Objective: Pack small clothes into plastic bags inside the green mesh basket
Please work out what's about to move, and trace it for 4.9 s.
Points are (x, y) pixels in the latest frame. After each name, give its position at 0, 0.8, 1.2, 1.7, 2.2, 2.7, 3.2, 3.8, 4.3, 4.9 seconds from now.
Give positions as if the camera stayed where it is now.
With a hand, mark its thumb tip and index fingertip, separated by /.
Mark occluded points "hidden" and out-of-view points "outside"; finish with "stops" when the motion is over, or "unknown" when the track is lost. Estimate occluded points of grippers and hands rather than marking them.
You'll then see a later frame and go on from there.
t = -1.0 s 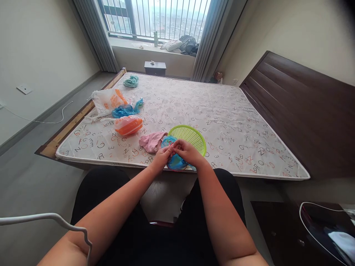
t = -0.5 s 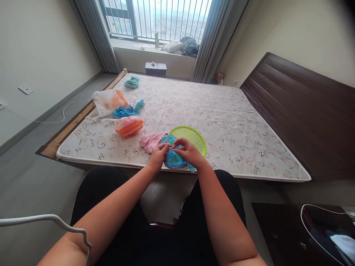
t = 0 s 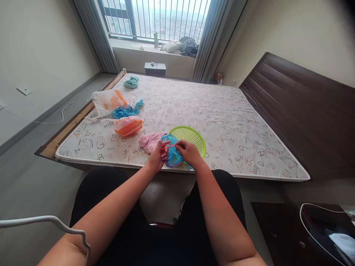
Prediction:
blue plastic bag of clothes: (174, 152) (174, 152) (174, 154) (176, 155) (173, 152) (171, 150) (171, 149) (172, 151) (174, 151) (186, 145)
red string: (169, 148) (171, 149) (171, 148) (174, 147) (168, 151) (168, 148) (172, 150) (174, 149) (178, 146) (193, 141)
left hand: (163, 140)/(170, 144) (175, 150)/(176, 152) (172, 147)/(174, 151) (177, 150)/(177, 152) (171, 146)/(170, 147) (173, 147)/(172, 147) (170, 152)/(175, 151) (171, 154)/(178, 153) (171, 155)/(180, 148) (170, 147)/(174, 149)
right hand: (176, 146)/(175, 148) (173, 151)/(174, 153) (176, 147)/(176, 147) (178, 142)/(179, 141) (170, 153)/(171, 151) (174, 150)/(170, 150) (176, 149)/(171, 145) (174, 147)/(169, 145) (179, 140)/(175, 139) (214, 137)/(218, 134)

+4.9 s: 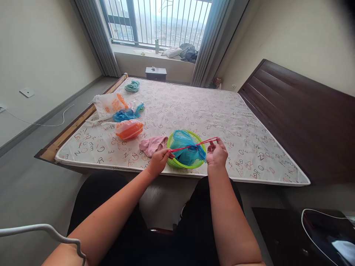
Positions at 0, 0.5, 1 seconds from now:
left hand: (171, 151)/(174, 154) (168, 149)/(168, 150) (167, 147)/(165, 154)
right hand: (214, 142)/(218, 138) (214, 138)/(218, 137) (223, 140)/(228, 144)

